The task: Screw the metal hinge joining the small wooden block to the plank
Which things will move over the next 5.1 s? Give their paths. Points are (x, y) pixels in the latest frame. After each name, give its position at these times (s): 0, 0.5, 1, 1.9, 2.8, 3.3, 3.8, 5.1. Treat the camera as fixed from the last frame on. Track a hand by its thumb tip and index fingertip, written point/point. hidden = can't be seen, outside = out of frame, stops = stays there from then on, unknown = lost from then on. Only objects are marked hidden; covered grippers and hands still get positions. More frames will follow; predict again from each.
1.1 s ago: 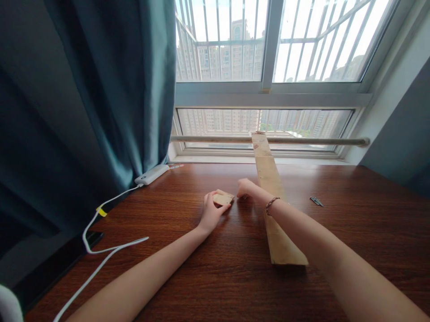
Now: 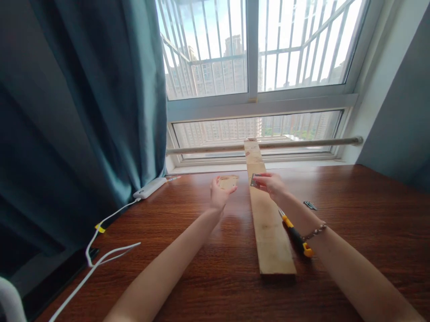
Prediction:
small wooden block: (227, 183) (240, 185) (240, 183) (238, 181) stops
left hand: (238, 186)/(222, 176) (247, 186)/(234, 181) (253, 187)/(240, 179) (246, 180)/(246, 180) (249, 184)/(245, 182) (249, 185)/(244, 183) (248, 184)/(244, 180) (247, 183)/(245, 179)
right hand: (252, 178)/(257, 177) (255, 173)/(257, 173) (250, 184)/(246, 183) (254, 182)/(247, 181) (251, 184)/(251, 177) (253, 182)/(256, 173) (252, 182)/(252, 174) (310, 196)/(312, 197)

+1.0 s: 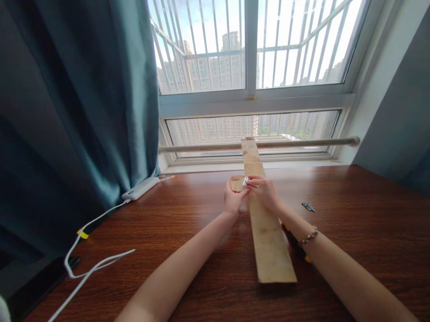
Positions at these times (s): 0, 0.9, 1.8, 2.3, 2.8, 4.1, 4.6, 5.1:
left hand: (250, 188)/(237, 180) (243, 181)/(244, 180) (246, 185)/(242, 182) stops
right hand: (248, 185)/(244, 184) (252, 183)/(245, 182) (249, 185)/(248, 178) (250, 183)/(254, 173) (250, 183)/(250, 174) (308, 197)/(311, 199) (246, 202)/(241, 189) (246, 200)/(244, 187)

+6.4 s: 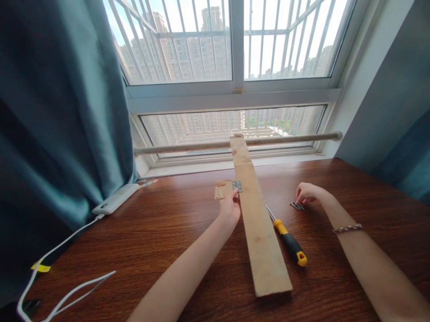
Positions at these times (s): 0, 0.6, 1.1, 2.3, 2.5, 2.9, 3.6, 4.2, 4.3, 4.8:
small metal screw: hidden (295, 191) (243, 177) (306, 223) (306, 223) (301, 220) (237, 180) stops
right hand: (298, 204)/(299, 201) (299, 192)/(297, 193) (243, 177)/(242, 177) (259, 181)/(256, 179) (288, 198)/(287, 200) (306, 223)/(303, 221) (239, 179)/(237, 178) stops

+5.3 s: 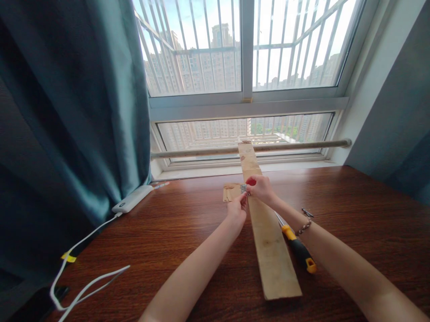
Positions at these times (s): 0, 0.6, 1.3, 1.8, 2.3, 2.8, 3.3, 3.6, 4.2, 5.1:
small metal screw: (246, 188) (246, 185) (246, 187) (244, 187) (247, 186) (252, 182) (247, 186) stops
right hand: (249, 186)/(246, 185) (247, 182)/(244, 183) (249, 185)/(244, 180) (248, 186)/(243, 182) (248, 185)/(246, 184) (253, 182)/(250, 182) (248, 186)/(246, 187) (247, 187)/(245, 189) (245, 188)/(242, 189) (245, 187)/(238, 181)

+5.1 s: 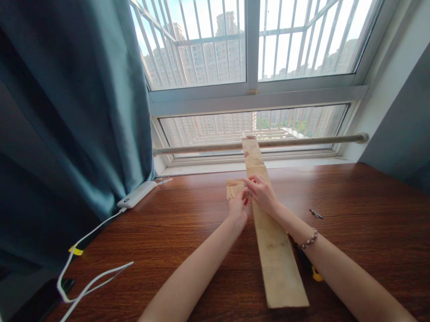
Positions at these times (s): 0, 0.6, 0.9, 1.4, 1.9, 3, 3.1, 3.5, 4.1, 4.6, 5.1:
yellow and black screwdriver: (302, 254) (302, 254) (302, 254) (301, 246) (319, 192) (284, 164) (282, 164) (279, 164) (283, 161) (278, 164) (278, 164)
right hand: (249, 185)/(241, 178) (248, 185)/(244, 185) (254, 176)/(254, 167) (305, 254)/(294, 233) (332, 209)/(316, 181) (273, 164)/(283, 176) (271, 169)/(278, 175) (269, 167)/(273, 166) (271, 165)/(275, 166) (267, 168)/(272, 170) (267, 168)/(272, 169)

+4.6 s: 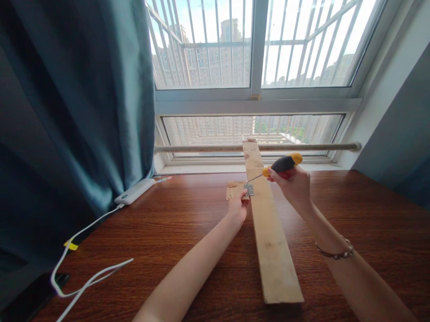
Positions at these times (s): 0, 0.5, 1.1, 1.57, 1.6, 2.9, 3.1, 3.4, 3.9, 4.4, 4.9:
right hand: (268, 169)/(273, 171) (268, 170)/(273, 171) (270, 174)/(271, 168) (267, 171)/(270, 172) (267, 171)/(270, 172) (268, 179)/(268, 170) (267, 175)/(270, 172) (268, 172)/(273, 179) (267, 173)/(266, 173) (262, 173)/(267, 179) (262, 176)/(266, 170)

